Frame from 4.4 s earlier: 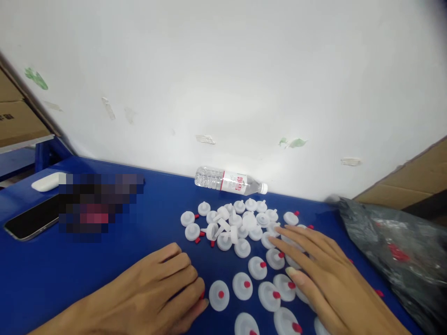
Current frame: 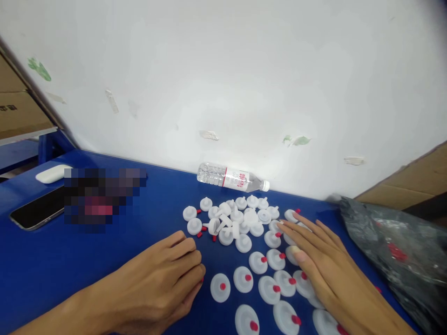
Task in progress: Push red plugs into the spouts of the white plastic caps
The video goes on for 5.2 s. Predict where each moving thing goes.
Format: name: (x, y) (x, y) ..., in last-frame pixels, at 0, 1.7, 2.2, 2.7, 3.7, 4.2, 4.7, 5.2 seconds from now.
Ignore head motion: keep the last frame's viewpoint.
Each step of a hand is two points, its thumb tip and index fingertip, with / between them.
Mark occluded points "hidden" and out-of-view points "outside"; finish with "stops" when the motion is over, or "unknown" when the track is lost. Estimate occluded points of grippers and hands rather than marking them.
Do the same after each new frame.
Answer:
left hand: (202, 277)/(202, 281) (214, 316)/(236, 303) unknown

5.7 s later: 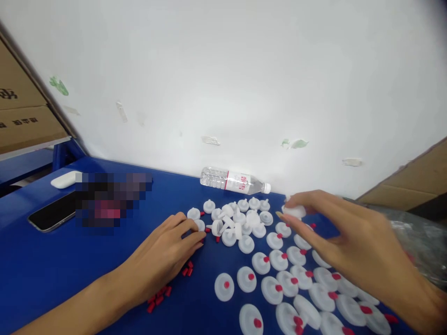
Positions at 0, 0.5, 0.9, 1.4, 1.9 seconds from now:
white plastic spout cap: (294, 211) (268, 237) (239, 272) hidden hidden
small red plug: hidden hidden hidden (213, 280) (250, 241)
left hand: (199, 240)/(208, 239) (202, 243)/(209, 243) (206, 268)/(220, 262) (213, 277)/(217, 277) (212, 269)/(223, 257)
right hand: (291, 216)/(288, 208) (272, 243)/(261, 226) (245, 279)/(232, 267) unknown

